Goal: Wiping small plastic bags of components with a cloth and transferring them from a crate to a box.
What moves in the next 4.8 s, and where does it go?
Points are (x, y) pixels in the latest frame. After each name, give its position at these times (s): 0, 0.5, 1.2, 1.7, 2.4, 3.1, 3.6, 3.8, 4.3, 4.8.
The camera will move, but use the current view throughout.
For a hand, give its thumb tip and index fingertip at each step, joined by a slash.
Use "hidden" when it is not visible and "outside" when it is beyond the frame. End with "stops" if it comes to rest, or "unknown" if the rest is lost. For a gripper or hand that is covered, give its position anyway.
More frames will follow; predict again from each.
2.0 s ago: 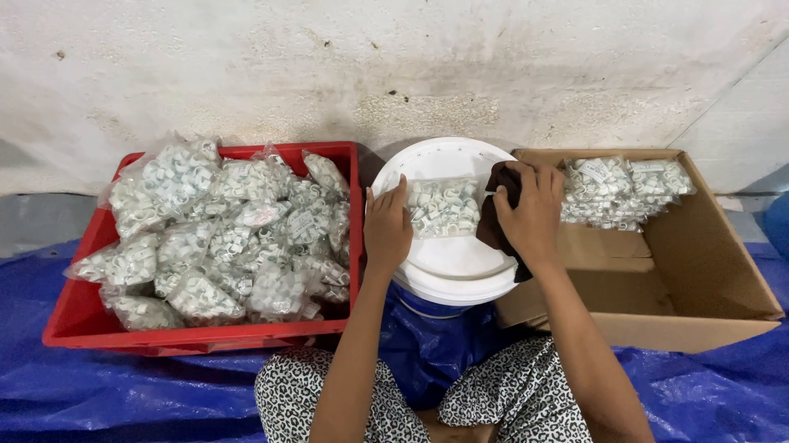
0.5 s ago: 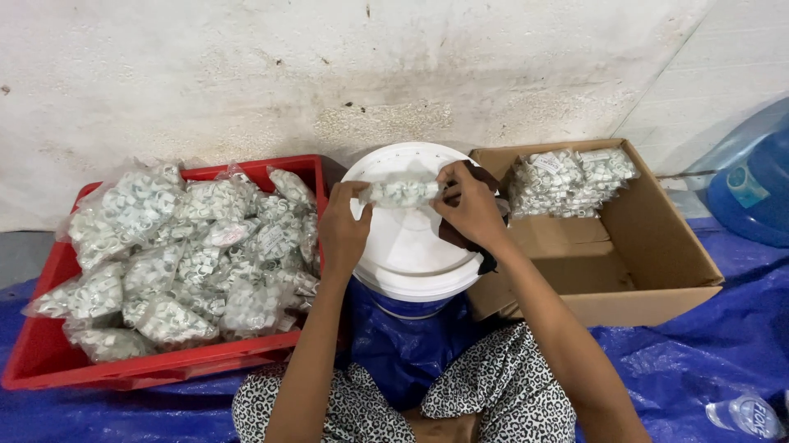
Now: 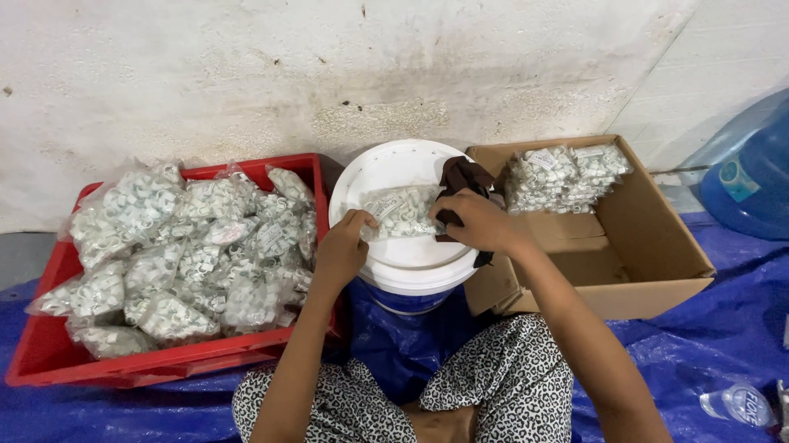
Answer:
dark brown cloth: (469, 203) (454, 213) (454, 218) (428, 239) (412, 243) stops
left hand: (361, 245)/(373, 232) (392, 229)/(380, 201) (396, 228)/(375, 194) (398, 227)/(372, 195) (393, 228)/(375, 190) (401, 233)/(374, 189) (402, 231)/(373, 189) (397, 233)/(373, 188) (404, 233)/(374, 189) (404, 234)/(373, 189)
right hand: (452, 227)/(438, 217) (430, 196)/(433, 183) (445, 187)/(442, 175) (430, 213)/(419, 194) (417, 223)/(414, 200) (416, 223)/(411, 206) (418, 223)/(417, 206) (406, 228)/(400, 214) (419, 224)/(420, 207) (419, 232)/(415, 212)

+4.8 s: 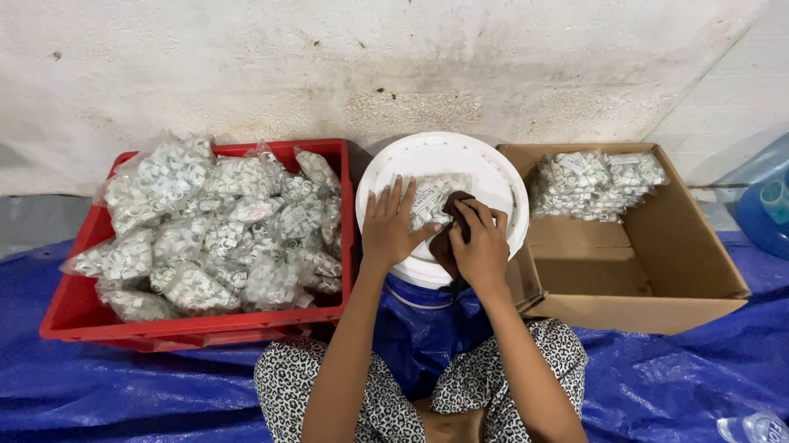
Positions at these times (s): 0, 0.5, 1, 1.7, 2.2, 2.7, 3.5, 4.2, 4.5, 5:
dark brown cloth: (452, 235) (451, 237) (452, 239) (470, 241) (479, 230) (465, 238) (455, 234) (458, 235) (456, 234) (448, 235)
left hand: (442, 227)/(413, 179) (442, 227)/(412, 179) (445, 226)/(414, 179) (441, 229)/(413, 183) (439, 222)/(412, 179) (443, 229)/(407, 183) (437, 235)/(411, 182) (409, 222)/(423, 187) (442, 233)/(417, 188) (430, 238)/(418, 180)
right hand: (459, 226)/(457, 205) (458, 228)/(449, 207) (458, 231)/(448, 213) (475, 234)/(459, 219) (480, 207)/(470, 187) (472, 232)/(457, 216) (464, 226)/(456, 204) (466, 227)/(451, 214) (465, 228)/(453, 209) (453, 237)/(438, 216)

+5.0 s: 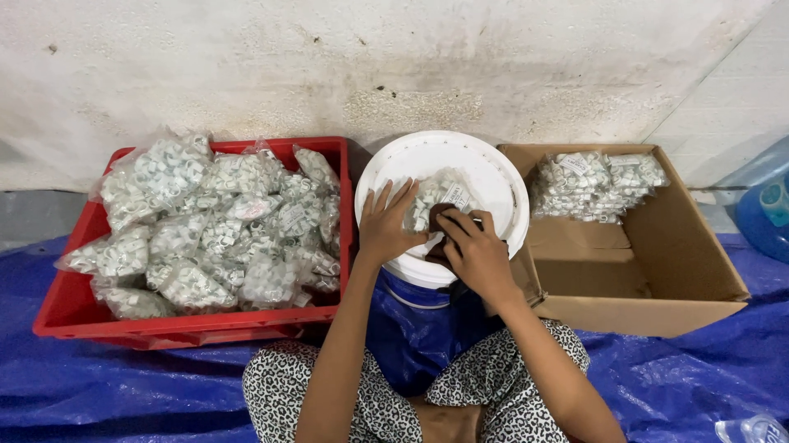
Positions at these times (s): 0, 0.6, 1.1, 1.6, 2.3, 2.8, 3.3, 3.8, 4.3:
right hand: (452, 238)/(437, 217) (452, 233)/(442, 212) (451, 235)/(438, 219) (445, 240)/(430, 223) (454, 241)/(440, 221) (449, 243)/(431, 226) (447, 242)/(437, 218) (451, 239)/(446, 214) (455, 236)/(453, 209)

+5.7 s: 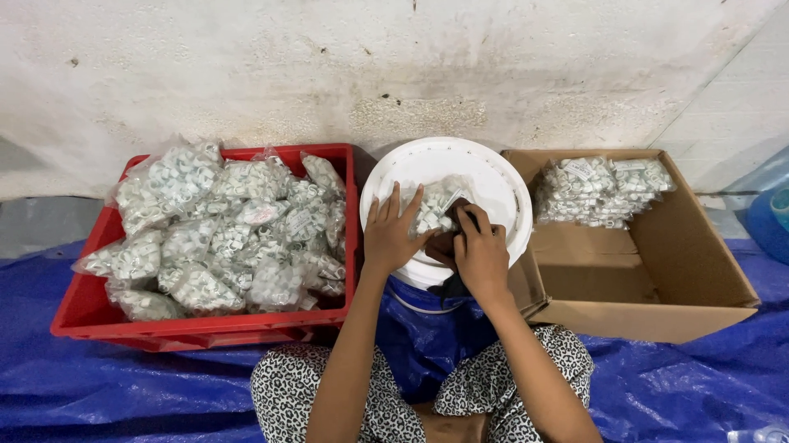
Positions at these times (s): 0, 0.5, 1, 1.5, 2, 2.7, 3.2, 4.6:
dark brown cloth: (450, 241) (446, 243) (447, 244) (446, 247) (453, 244) (454, 241) (446, 241) (491, 210)
right hand: (462, 238)/(459, 213) (457, 244)/(450, 219) (457, 245)/(448, 220) (451, 250)/(437, 226) (457, 242)/(462, 216) (455, 241)/(465, 213) (445, 247)/(436, 218) (486, 197)/(484, 173)

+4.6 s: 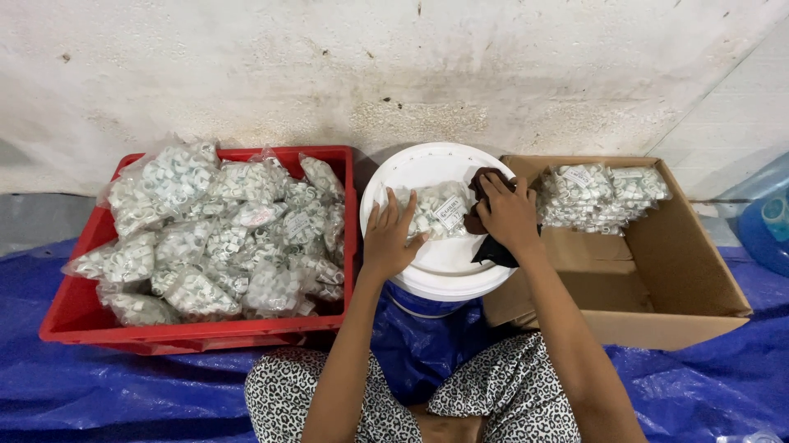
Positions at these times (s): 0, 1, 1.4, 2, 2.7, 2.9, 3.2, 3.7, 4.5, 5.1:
clear labelled bag of white clips: (436, 210) (428, 215) (426, 204) (458, 172) (439, 216) (428, 220) (428, 220) (425, 219) (410, 221) (453, 243)
dark brown cloth: (492, 215) (354, 283) stops
left hand: (429, 233)/(415, 191) (410, 211)/(395, 195) (405, 198)/(401, 159) (447, 143)/(442, 126) (456, 163)/(440, 174) (449, 165)/(434, 171) (434, 177)/(430, 190) (433, 180)/(427, 199) (427, 198)/(426, 208) (467, 194)/(474, 175)
right hand: (483, 202)/(482, 177) (447, 204)/(465, 184) (443, 205)/(452, 187) (478, 182)/(490, 159) (450, 228)/(466, 230) (432, 231)/(452, 237) (425, 235)/(441, 233) (421, 229)/(435, 228) (429, 237)/(442, 244) (518, 254)/(512, 234)

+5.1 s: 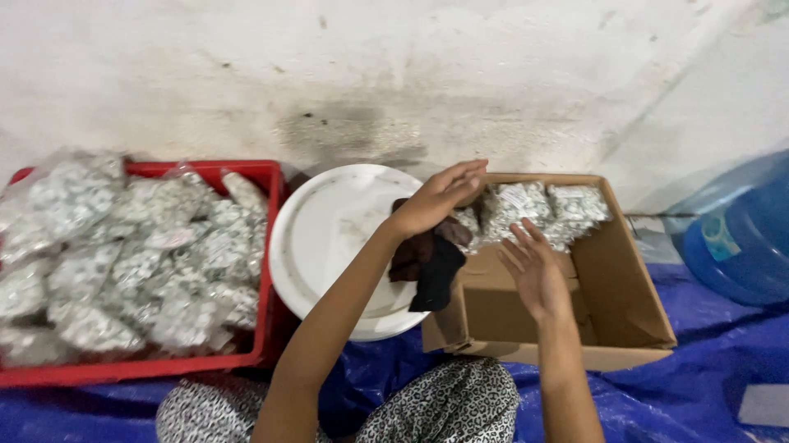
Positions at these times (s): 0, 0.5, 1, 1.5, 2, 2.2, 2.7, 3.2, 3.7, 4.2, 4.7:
dark brown cloth: (428, 256) (428, 256) (428, 256) (428, 256) (428, 256) (428, 256) (525, 238) (515, 260) (497, 264) (500, 253) (497, 257)
clear bag of bluish-white clips: (84, 273) (84, 273) (84, 273) (375, 218) (405, 252) (470, 290) (492, 268) (501, 297) (499, 316) (492, 314) (489, 302)
left hand: (478, 180)/(486, 164) (398, 227)/(405, 208) (352, 207)/(351, 194) (373, 231)/(365, 220) (371, 233)/(350, 220) (407, 232)/(388, 217) (439, 232)/(421, 207) (460, 251)/(436, 217) (462, 247)/(437, 206) stops
right hand: (527, 241)/(522, 222) (436, 230)/(430, 207) (390, 225)/(392, 219) (377, 231)/(379, 237) (416, 240)/(427, 234) (469, 245)/(473, 230) (504, 227)/(511, 204) (504, 238)/(494, 217) (499, 229)/(493, 220) (496, 226)/(489, 206) (494, 232)/(485, 213)

